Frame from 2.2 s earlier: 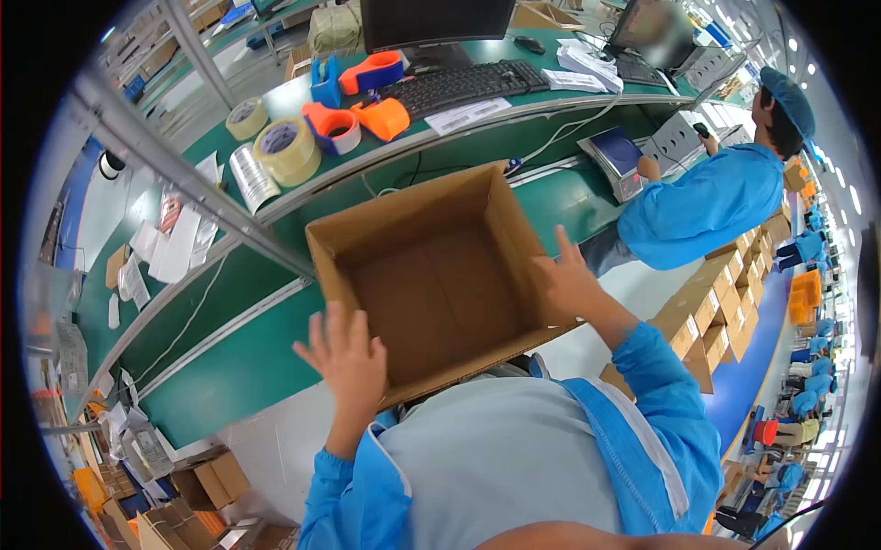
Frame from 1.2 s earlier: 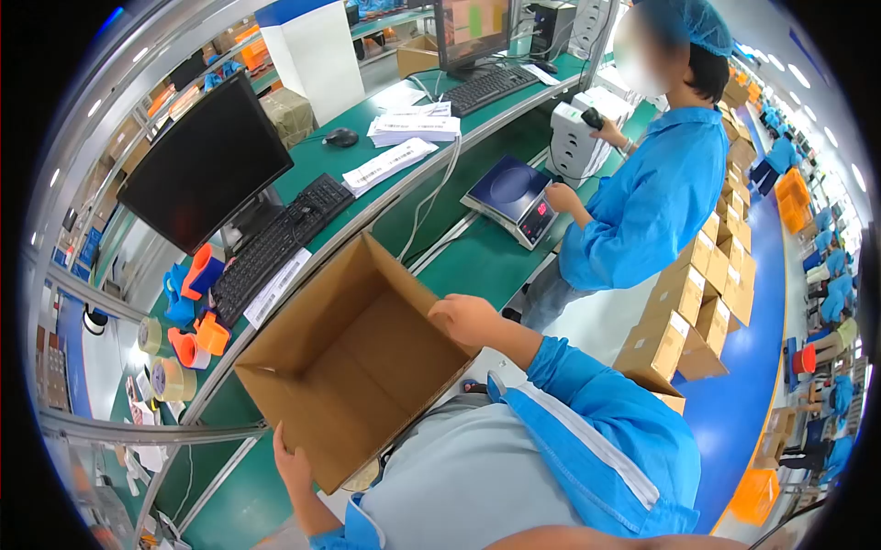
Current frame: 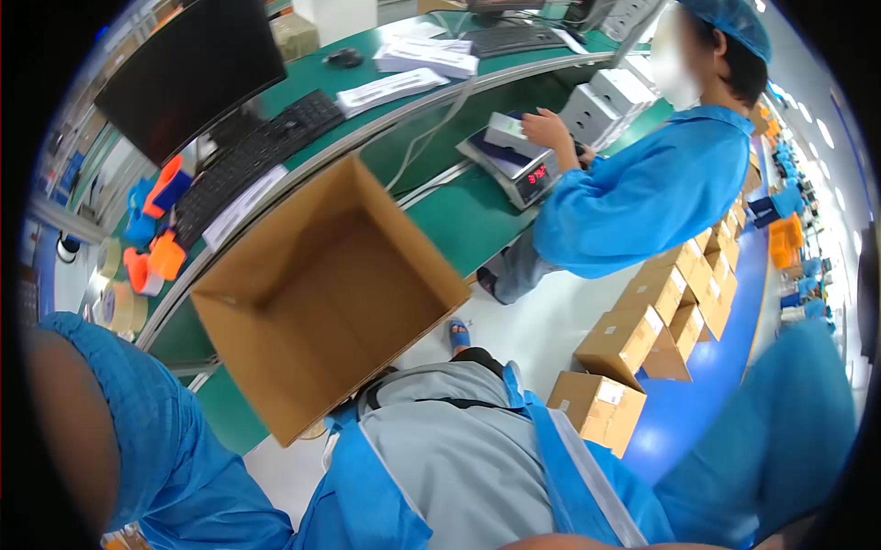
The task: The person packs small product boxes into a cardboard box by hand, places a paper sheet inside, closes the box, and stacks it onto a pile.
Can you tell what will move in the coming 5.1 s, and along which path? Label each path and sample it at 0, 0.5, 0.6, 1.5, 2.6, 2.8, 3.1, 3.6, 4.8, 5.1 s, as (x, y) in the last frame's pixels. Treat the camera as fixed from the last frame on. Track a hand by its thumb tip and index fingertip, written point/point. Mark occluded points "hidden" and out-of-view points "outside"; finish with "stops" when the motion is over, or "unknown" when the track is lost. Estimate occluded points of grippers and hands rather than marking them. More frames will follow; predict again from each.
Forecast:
small white product box: (512, 135) (512, 135) (512, 135) (374, 147) (366, 336) stops
small white product box: hidden hidden hidden (531, 109) (531, 109) (531, 109) (475, 182) (464, 106) (317, 381) (332, 362)
small white product box: hidden hidden hidden hidden hidden hidden (572, 112) (572, 112) (572, 112) (461, 202)

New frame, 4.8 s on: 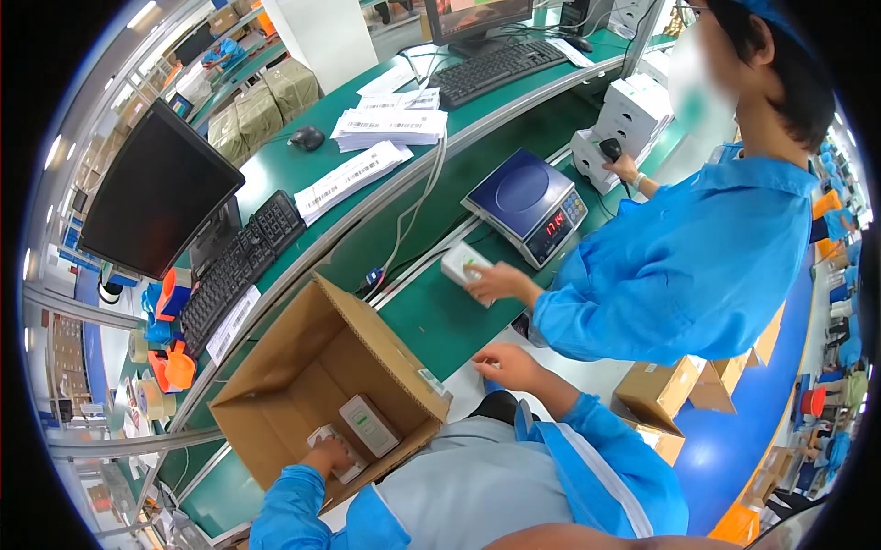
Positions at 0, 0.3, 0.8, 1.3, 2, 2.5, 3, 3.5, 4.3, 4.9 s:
small white product box: (468, 271) (460, 281) (283, 420) (347, 440) (347, 442) (349, 443) hidden hidden (349, 442) (349, 442)
small white product box: hidden (531, 180) (531, 180) (531, 180) (531, 180) (464, 277) (257, 433) (334, 397) (397, 415) (390, 417)
small white product box: hidden hidden hidden hidden hidden (522, 177) (522, 177) (522, 177) (451, 287) (451, 285)
left hand: (351, 460)/(344, 452) (338, 401)/(329, 393) (293, 428)/(262, 381) (340, 428)/(337, 420) (335, 438)/(335, 441) (345, 425)/(322, 414) (371, 434)/(358, 406) (342, 379)/(343, 364) (414, 401)/(413, 377) (373, 393)/(365, 378)
right hand: (477, 371)/(475, 364) (472, 300)/(469, 264) (354, 450)/(310, 392) (440, 388)/(432, 370) (462, 376)/(459, 370) (461, 309)/(475, 273) (330, 452)/(291, 415) (369, 445)/(344, 417) (447, 329)/(463, 287) (433, 301)/(472, 279)

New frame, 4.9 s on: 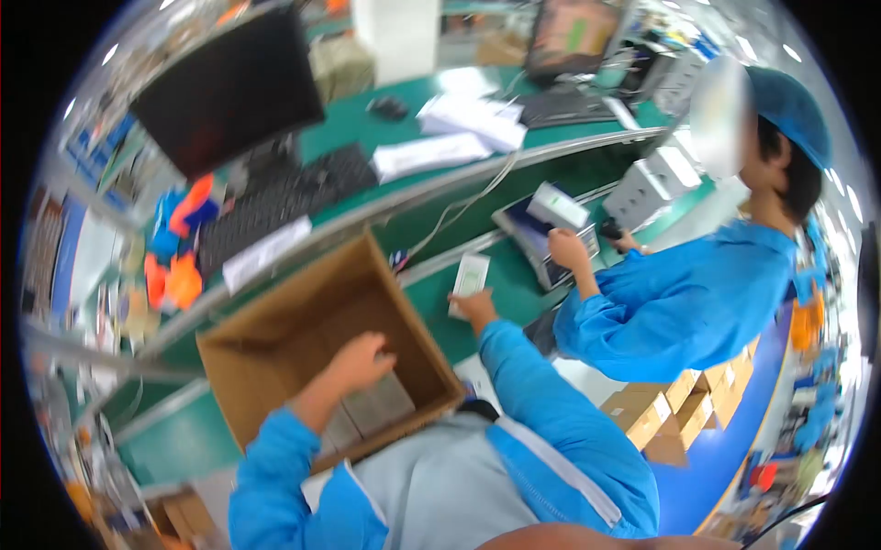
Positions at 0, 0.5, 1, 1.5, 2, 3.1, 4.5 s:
small white product box: (469, 285) (354, 274) (397, 357) (417, 379) (413, 371) stops
small white product box: (557, 208) (557, 208) (557, 208) (489, 275) (361, 271) (357, 325) (357, 325)
small white product box: hidden hidden hidden (571, 202) (571, 202) (571, 202) (290, 363)
left hand: (393, 361)/(385, 346) (353, 297)/(311, 249) (391, 355)/(390, 352) (409, 363)/(408, 342) (391, 332)/(327, 274) (349, 376)/(335, 365) (293, 370)/(275, 356)
right hand: (450, 295)/(489, 285) (379, 350)/(395, 278) (484, 351)/(481, 343) (472, 309)/(478, 284) (390, 337)/(398, 257) (483, 376)/(481, 361) (477, 389)/(474, 373)

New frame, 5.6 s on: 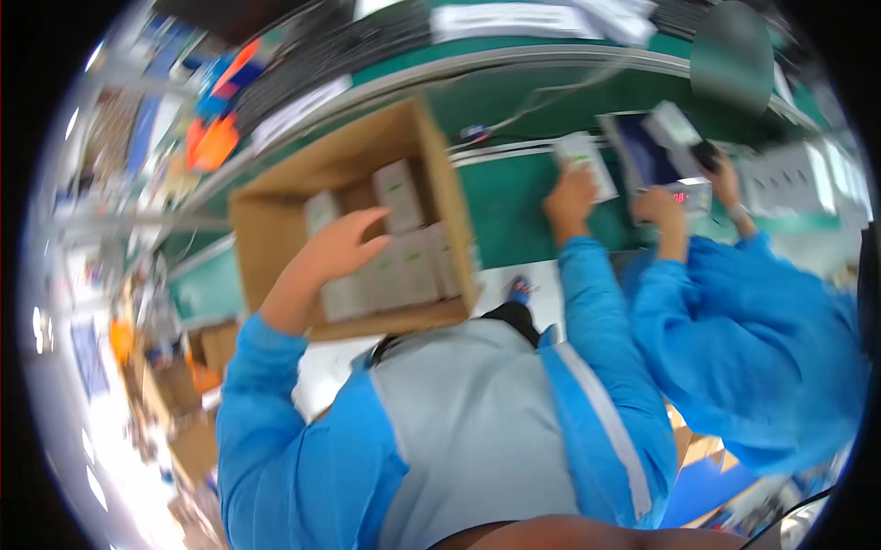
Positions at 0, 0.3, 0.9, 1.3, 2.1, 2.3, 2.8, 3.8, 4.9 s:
small white product box: (585, 166) (584, 163) (341, 205) (352, 211) (341, 210) stops
small white product box: (674, 133) (674, 133) (674, 133) (674, 133) (568, 178) (572, 140) (355, 201) (378, 192) (369, 195)
small white product box: hidden hidden hidden hidden (665, 135) (665, 135) (665, 135) (665, 135) (434, 144)
left hand: (384, 243)/(382, 214) (352, 281)/(354, 250) (330, 204)/(326, 185) (335, 209)/(330, 202) (395, 203)/(391, 195) (373, 197)/(374, 180) (369, 200)/(363, 182) (400, 209)/(389, 181) (367, 193)/(393, 173)
right hand: (553, 191)/(570, 158) (572, 170)/(598, 152) (396, 290)/(390, 246) (522, 298)/(522, 279) (559, 195)/(585, 174) (530, 178)/(567, 136) (400, 291)/(393, 255) (545, 273)/(545, 261) (408, 233)/(470, 145)

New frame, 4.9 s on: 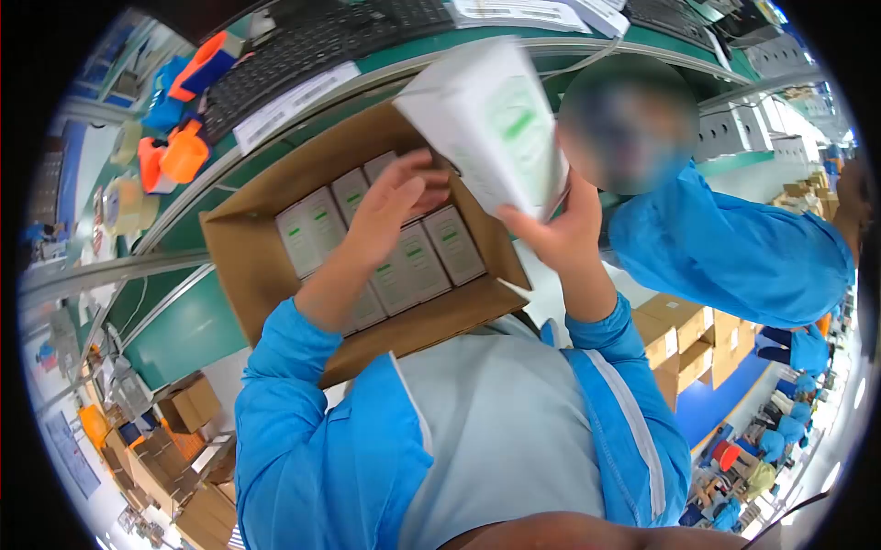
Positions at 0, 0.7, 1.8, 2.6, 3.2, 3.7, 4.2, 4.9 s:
small white product box: (489, 126) (420, 172) (429, 178) stops
small white product box: (739, 118) (739, 118) (560, 153) (351, 300) (334, 315) (342, 320) stops
small white product box: hidden hidden (656, 139) (656, 139) (656, 139) (570, 130) (364, 264) (361, 306)
left hand: (420, 181)/(431, 160) (424, 167)/(415, 158) (430, 192)/(417, 184) (328, 283)/(329, 266) (338, 321)/(325, 292) (416, 252)/(390, 205) (345, 246)/(330, 219) (377, 287)/(360, 251)
right hand: (502, 213)/(555, 127) (578, 281)/(578, 254) (557, 155)/(569, 134) (538, 274)/(526, 252) (533, 236)/(535, 222) (554, 156)/(556, 132) (464, 328)/(444, 293) (573, 285)/(566, 274)

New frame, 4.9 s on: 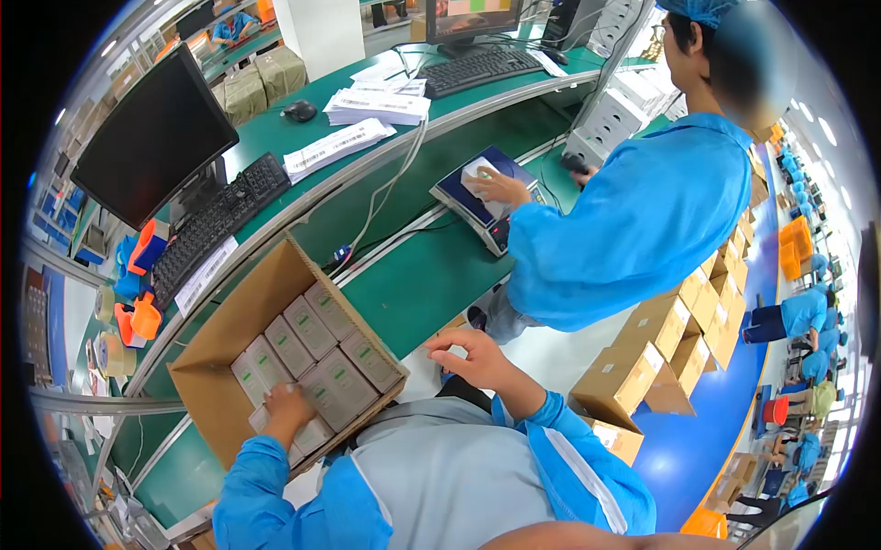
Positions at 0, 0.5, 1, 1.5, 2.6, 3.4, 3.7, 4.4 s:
small white product box: (486, 184) (486, 184) (413, 237) (294, 360) (300, 406) stops
small white product box: hidden hidden (487, 130) (487, 130) (487, 130) (400, 243) (255, 288) (364, 334)
left hand: (315, 408)/(295, 381) (294, 376)/(278, 361) (306, 410)/(287, 384) (284, 359)/(277, 342) (305, 389)/(282, 365) (298, 413)/(282, 384) (245, 361)/(222, 326) (360, 414)/(344, 362)
right hand: (436, 356)/(428, 349) (428, 337)/(426, 326) (401, 257)/(427, 220) (382, 363)/(362, 325) (419, 317)/(415, 307) (417, 264)/(421, 248) (322, 332)/(316, 266) (408, 329)/(400, 324)

